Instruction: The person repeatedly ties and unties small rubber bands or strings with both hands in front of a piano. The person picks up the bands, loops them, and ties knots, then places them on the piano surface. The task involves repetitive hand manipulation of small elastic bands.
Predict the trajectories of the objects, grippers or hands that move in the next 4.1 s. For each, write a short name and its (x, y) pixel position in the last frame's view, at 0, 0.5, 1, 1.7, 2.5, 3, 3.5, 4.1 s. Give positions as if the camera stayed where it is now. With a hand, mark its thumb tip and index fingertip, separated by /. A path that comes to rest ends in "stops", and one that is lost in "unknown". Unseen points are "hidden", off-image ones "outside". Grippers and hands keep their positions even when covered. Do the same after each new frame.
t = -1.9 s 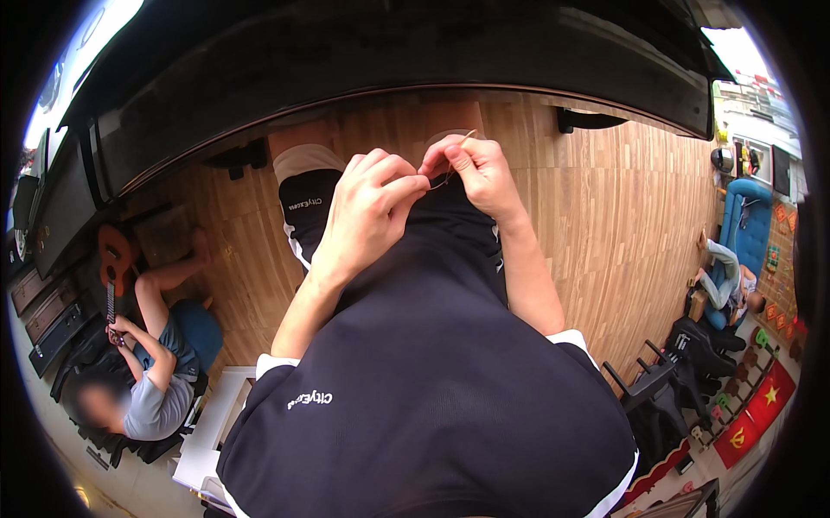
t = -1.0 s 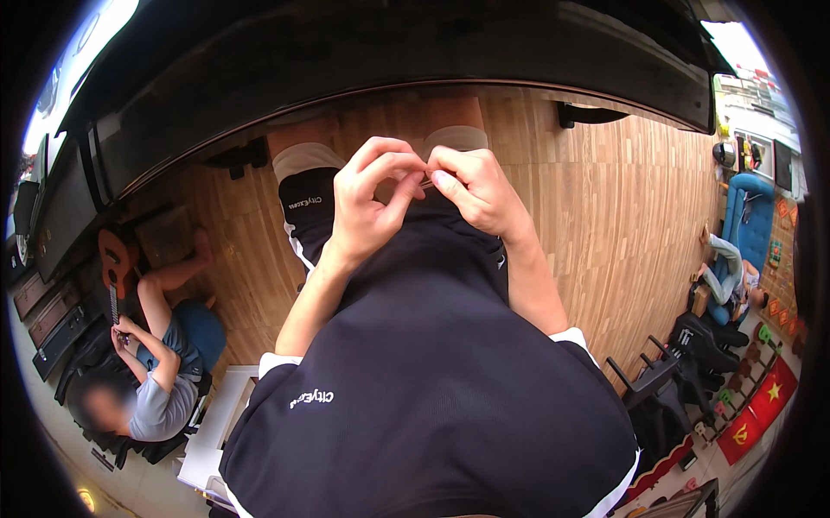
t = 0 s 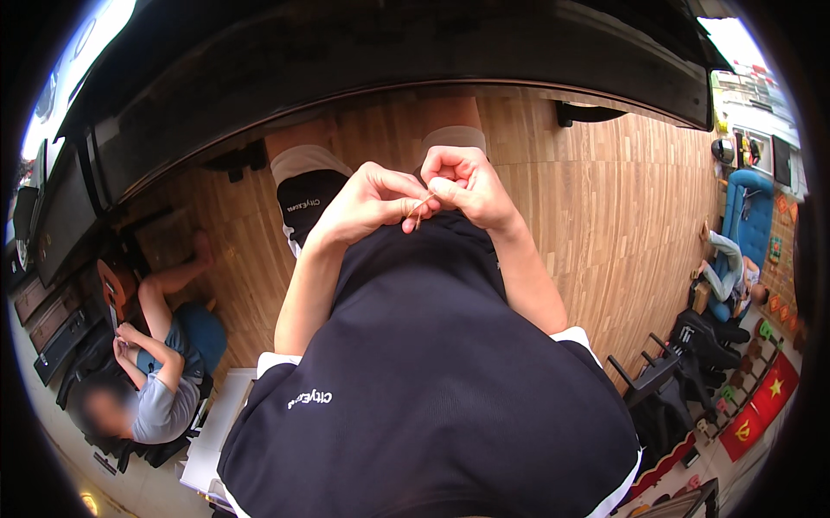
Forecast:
copper-colored guitar string: (423, 207) (438, 189) (424, 175) (427, 192) (433, 191) (436, 178) (427, 179) (431, 205)
left hand: (427, 204)/(434, 206) (420, 194)/(419, 207) (422, 186)/(414, 206) (399, 186)/(384, 206) (439, 199)/(445, 209) (417, 186)/(419, 188) (416, 188)/(415, 189) (431, 208)/(427, 201)
right hand: (429, 185)/(430, 188) (440, 164)/(447, 170) (428, 159)/(434, 163) (425, 184)/(431, 183) (430, 181)/(436, 180) (434, 157)/(450, 171) (426, 164)/(435, 166) (426, 187)/(428, 191)

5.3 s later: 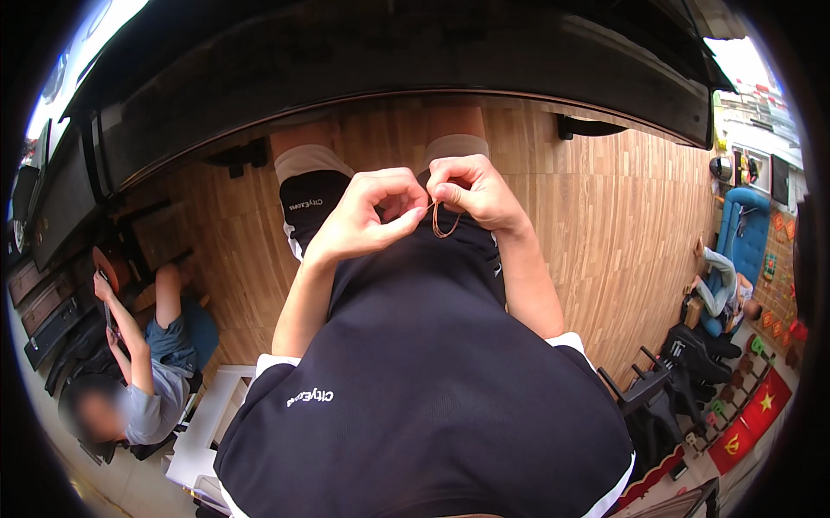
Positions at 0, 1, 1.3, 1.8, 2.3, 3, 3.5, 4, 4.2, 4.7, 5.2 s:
copper-colored guitar string: (446, 216) (430, 183) (444, 177) (173, 21) hidden hidden hidden hidden hidden hidden hidden
left hand: (420, 213)/(416, 212) (418, 192)/(416, 190) (430, 176)/(431, 179) (160, 53)/(169, 50) (107, 55)/(112, 45) (265, 25)/(265, 25) (275, 28)/(275, 23) (277, 27)/(276, 21) (282, 22)/(283, 15) (519, 30)/(531, 20) (522, 24)/(527, 12)
right hand: (432, 193)/(434, 202) (428, 165)/(431, 170) (435, 138)/(431, 145) (404, 22)/(398, 31) (387, 27)/(387, 31) (584, 14)/(609, 11) (551, 1)/(547, 3) (581, 8)/(564, 7) (586, 12)/(572, 5) (576, 12)/(560, 11) (557, 111)/(540, 120)

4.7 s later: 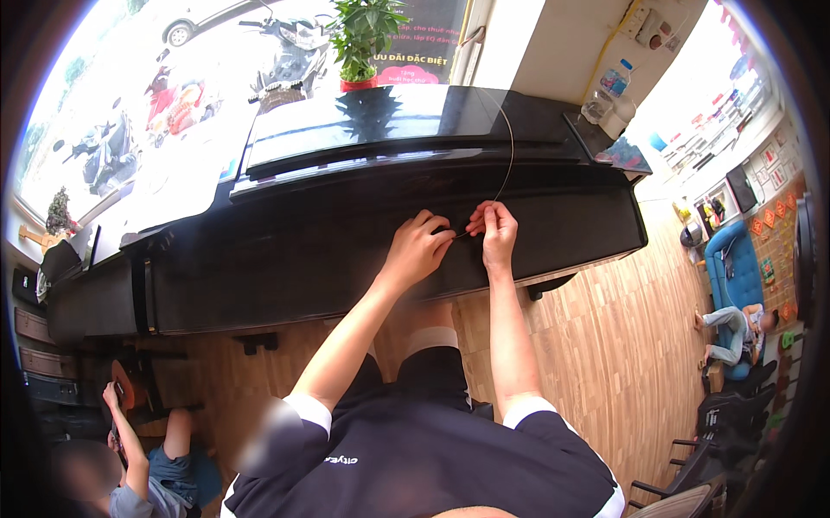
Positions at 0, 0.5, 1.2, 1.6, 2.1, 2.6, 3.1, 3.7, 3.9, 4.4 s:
gold-colored guitar string: (511, 149) (486, 174) (336, 271) (367, 265) (257, 420) (370, 370) (353, 402) (352, 409) (353, 408) (357, 391)
left hand: (448, 240)/(454, 229) (450, 234)/(451, 222) (372, 373)/(384, 358) (394, 375)/(408, 367) (407, 392)/(411, 387) (387, 393)/(383, 389) (384, 396)/(370, 377) (380, 388)/(375, 390) (377, 386)/(378, 385) (372, 354)/(372, 356)
right hand: (489, 204)/(479, 208) (480, 297)/(471, 307) (387, 427)/(391, 423) (377, 447)/(379, 444) (404, 385)/(406, 392) (390, 378)/(400, 390) (385, 435)/(402, 435) (393, 432)/(405, 434) (394, 432)/(410, 435) (398, 416)/(410, 428)

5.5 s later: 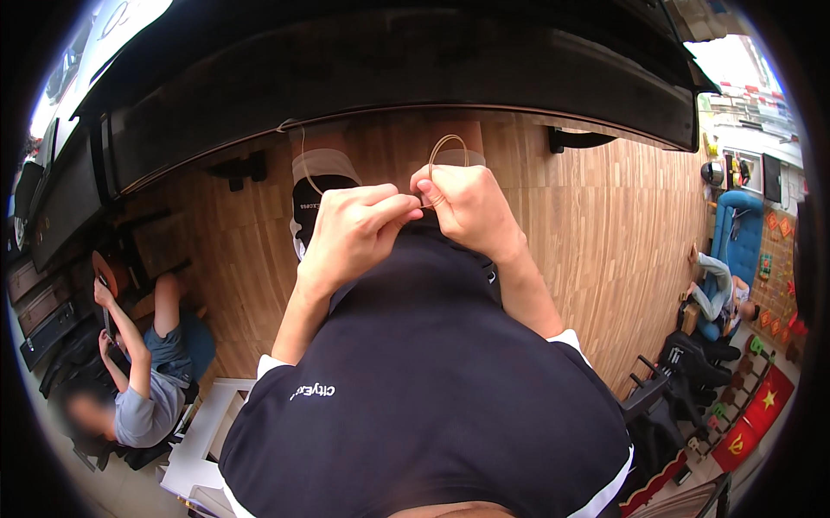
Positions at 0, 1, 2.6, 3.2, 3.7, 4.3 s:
gold-colored guitar string: (445, 155) (432, 185) (417, 178) (429, 192) (422, 196) (418, 180)
left hand: (415, 211)/(409, 210) (346, 152)/(347, 154) (400, 201)/(407, 198) (413, 195)/(412, 181) (407, 196)/(411, 185) (398, 191)/(405, 169)
right hand: (423, 183)/(426, 189) (476, 206)/(491, 224) (406, 207)/(421, 220) (429, 213)/(457, 227) (439, 189)/(464, 212) (415, 180)/(416, 181)

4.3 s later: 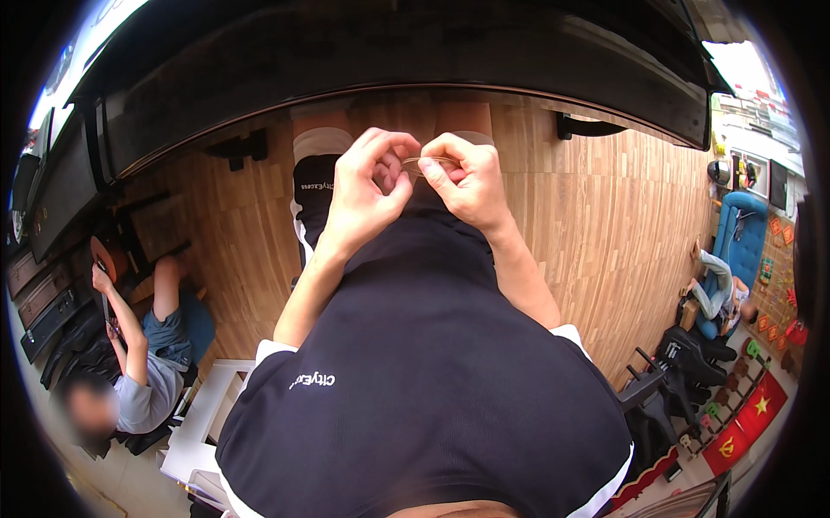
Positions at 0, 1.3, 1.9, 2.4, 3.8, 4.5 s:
gold-colored guitar string: (425, 161) (416, 178) (434, 161) (432, 154) (426, 162) (423, 161)
left hand: (405, 171)/(412, 149) (409, 168)/(411, 158) (413, 173)/(416, 156) (445, 188)/(437, 141) (420, 161)/(419, 137) (426, 167)/(412, 157)
right hand: (423, 160)/(424, 162) (427, 156)/(417, 157) (438, 137)/(429, 144) (445, 130)/(434, 135) (421, 142)/(418, 145) (435, 134)/(421, 146)

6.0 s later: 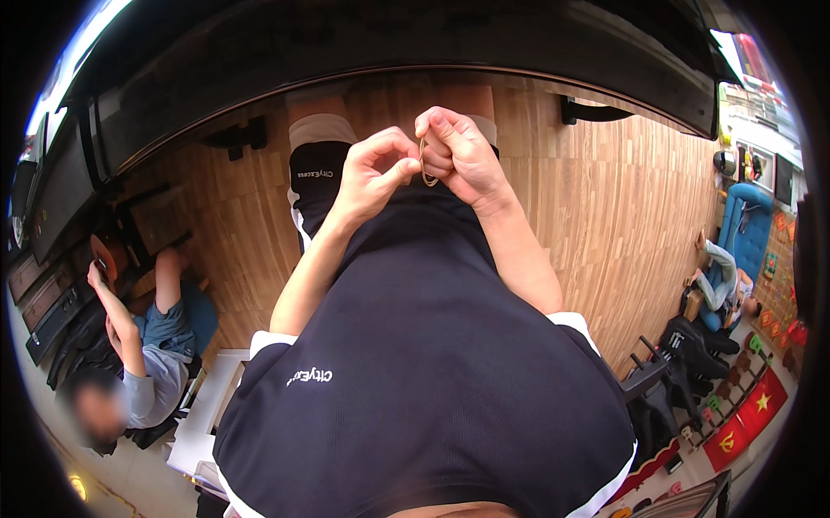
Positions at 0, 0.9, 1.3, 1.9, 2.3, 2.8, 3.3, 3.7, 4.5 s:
gold-colored guitar string: (427, 162) (427, 142) (421, 148) (429, 165) (435, 132) (471, 33) hidden hidden hidden
left hand: (422, 161)/(417, 161) (411, 145)/(411, 155) (403, 156)/(391, 121) outside (278, 62)/(326, 8) (343, 27)/(332, 5) (355, 71)/(336, 36) (358, 88)/(336, 55) unknown
right hand: (438, 112)/(421, 132) (454, 100)/(415, 116) (447, 123)/(435, 147) (466, 149)/(450, 166) (472, 121)/(456, 111) (500, 25)/(493, 23) (452, 61)/(455, 36) (447, 65)/(452, 37) (438, 53)/(449, 34)

